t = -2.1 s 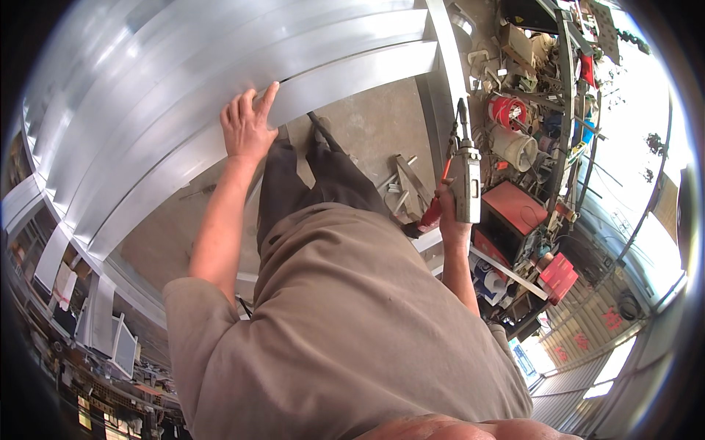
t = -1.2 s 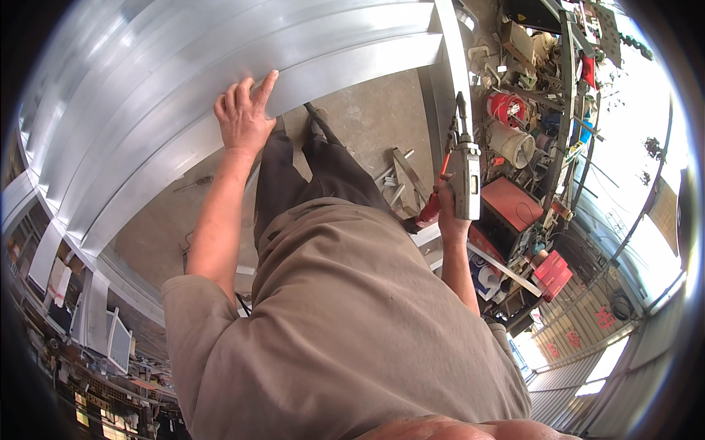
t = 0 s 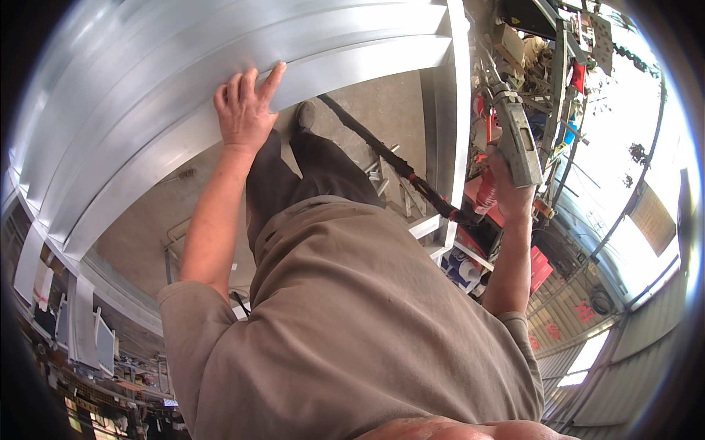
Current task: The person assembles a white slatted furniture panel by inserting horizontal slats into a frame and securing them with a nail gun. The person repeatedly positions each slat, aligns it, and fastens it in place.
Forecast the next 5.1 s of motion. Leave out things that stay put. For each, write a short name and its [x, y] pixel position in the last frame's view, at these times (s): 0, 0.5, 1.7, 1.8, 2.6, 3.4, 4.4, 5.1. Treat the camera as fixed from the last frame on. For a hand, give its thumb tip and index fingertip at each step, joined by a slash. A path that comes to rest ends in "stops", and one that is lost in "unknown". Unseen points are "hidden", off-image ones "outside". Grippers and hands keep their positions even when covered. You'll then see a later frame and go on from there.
grey gun-shaped tool with red hose: [515, 137] [520, 101] [488, 26] [487, 26] [474, 16] [473, 17] [514, 52] [494, 29]
right hand: [492, 153]/[494, 141] [502, 118]/[507, 110] [488, 49]/[493, 46] [488, 50]/[494, 48] [479, 43]/[482, 41] [479, 44]/[485, 43] [505, 74]/[508, 77] [494, 55]/[498, 52]

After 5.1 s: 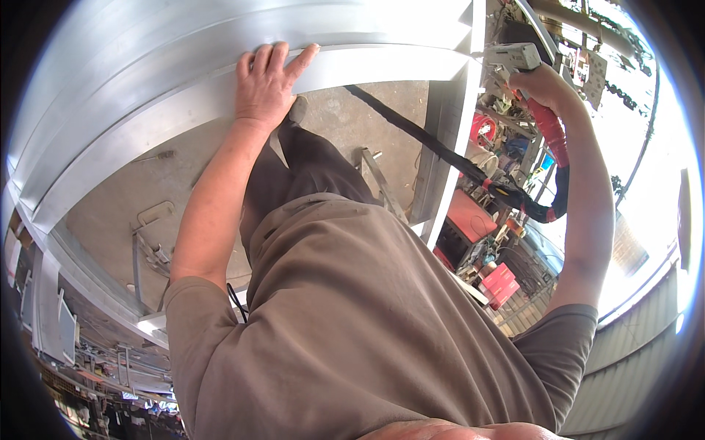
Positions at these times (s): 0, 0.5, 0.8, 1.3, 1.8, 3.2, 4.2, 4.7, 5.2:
grey gun-shaped tool with red hose: [514, 57] [510, 51] [509, 49] [507, 47] [518, 52] [367, 118] [393, 116] [458, 150] [492, 176]
right hand: [510, 80]/[512, 78] [509, 76]/[511, 76] [507, 74]/[508, 72] [505, 73]/[506, 70] [518, 78]/[522, 80] [343, 147]/[350, 138] [370, 144]/[375, 133] [437, 167]/[441, 156] [476, 182]/[476, 175]

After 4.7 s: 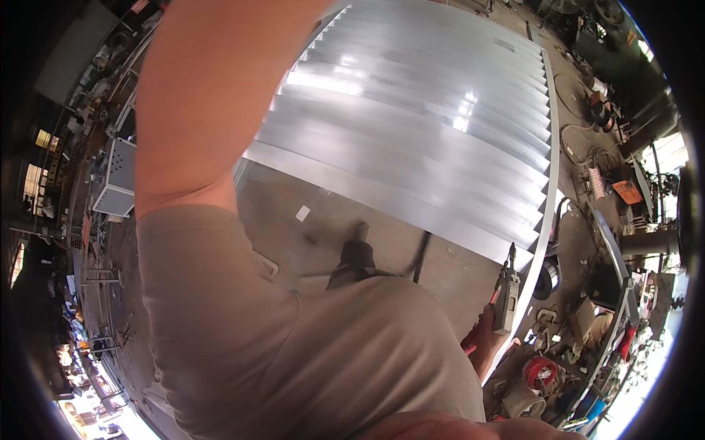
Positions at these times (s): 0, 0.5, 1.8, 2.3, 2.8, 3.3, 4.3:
grey gun-shaped tool with red hose: [506, 301] [529, 348] [502, 376] [505, 368] [505, 366] [507, 361] [511, 348]
long silver metal slat: [301, 111] [388, 190] [426, 240] [421, 241] stops
right hand: [488, 310]/[493, 306] [514, 350]/[517, 348] [486, 370]/[486, 371] [489, 362]/[490, 364] [488, 361]/[490, 362] [488, 357]/[491, 358] [491, 346]/[496, 345]

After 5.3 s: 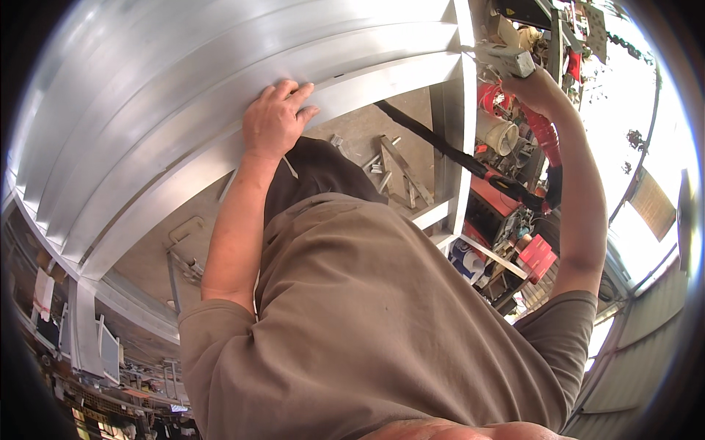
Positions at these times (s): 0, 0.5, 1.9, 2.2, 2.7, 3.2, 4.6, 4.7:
grey gun-shaped tool with red hose: [507, 62] [497, 49] [483, 40] [486, 40] [514, 40] [537, 120] [347, 132] [333, 132]
long silver metal slat: [271, 118] [272, 121] [275, 124] [276, 125] [277, 124] [273, 121] [193, 170] [193, 170]
right hand: [503, 82]/[505, 75] [495, 71]/[499, 72] [488, 66]/[500, 66] [495, 68]/[503, 68] [515, 66]/[514, 62] [516, 140]/[517, 128] [331, 169]/[336, 158] [318, 170]/[323, 160]

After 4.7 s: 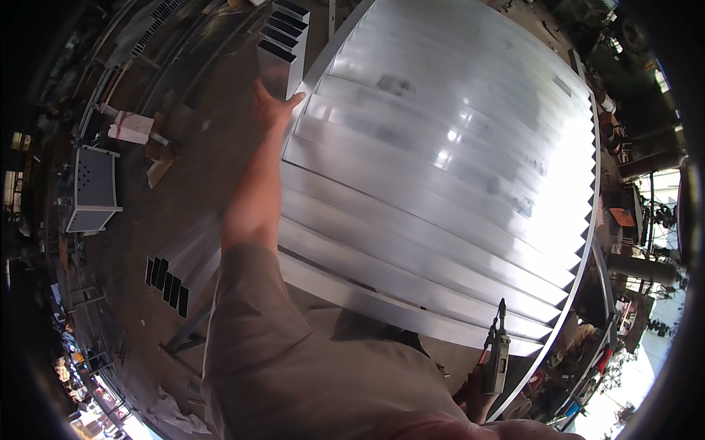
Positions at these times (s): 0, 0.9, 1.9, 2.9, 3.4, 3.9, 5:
grey gun-shaped tool with red hose: [496, 361] [511, 357] [542, 397] [535, 409] [517, 424] [522, 423] [530, 412]
long silver metal slat: [278, 75] [265, 19] [481, 377] [453, 357] [470, 345] [457, 343] [450, 354]
left hand: [298, 94]/[265, 79] [342, 10]/outside [571, 408]/[600, 389] [522, 392]/[551, 367] [496, 362]/[520, 341] [489, 358]/[511, 342] [466, 359]/[454, 345]
right hand: [477, 372]/[480, 369] [491, 365]/[496, 363] [533, 394]/[534, 393] [526, 406]/[526, 403] [509, 420]/[509, 420] [512, 421]/[513, 419] [518, 411]/[519, 409]

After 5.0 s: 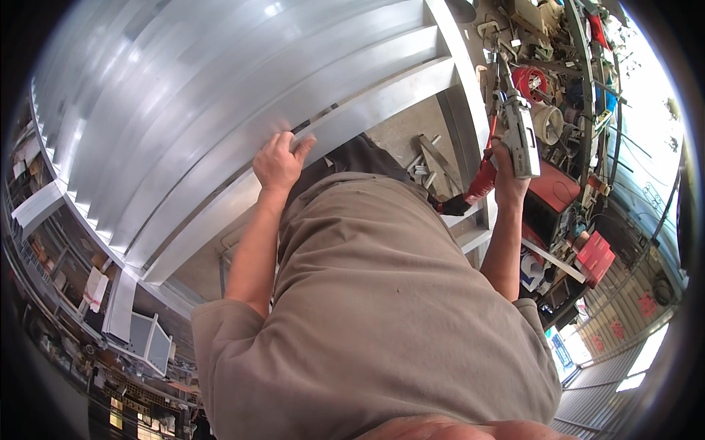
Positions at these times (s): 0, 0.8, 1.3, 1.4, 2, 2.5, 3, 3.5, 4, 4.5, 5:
grey gun-shaped tool with red hose: [520, 134] [522, 138] [525, 140] [524, 137] [518, 129] [514, 121] [515, 103] [520, 118] [512, 125] [512, 126] [520, 122]
long silver metal slat: [289, 154] [290, 152] [287, 150] [288, 151] [291, 148] [282, 164] [264, 169] [273, 166] [294, 140] stops
left hand: [315, 139]/[291, 139] [314, 137]/[290, 136] [318, 159]/[296, 130] [317, 161]/[299, 129] [314, 160]/[300, 126] [325, 155]/[307, 120] [319, 151]/[305, 119] [321, 154]/[304, 119] [312, 153]/[300, 118] stops
right hand: [495, 143]/[495, 137] [497, 149]/[500, 139] [500, 148]/[500, 142] [500, 146]/[500, 140] [495, 141]/[496, 133] [493, 133]/[492, 127] [493, 127]/[493, 118] [491, 131]/[496, 122] [488, 134]/[490, 128] [488, 136]/[491, 130] [493, 134]/[496, 124]

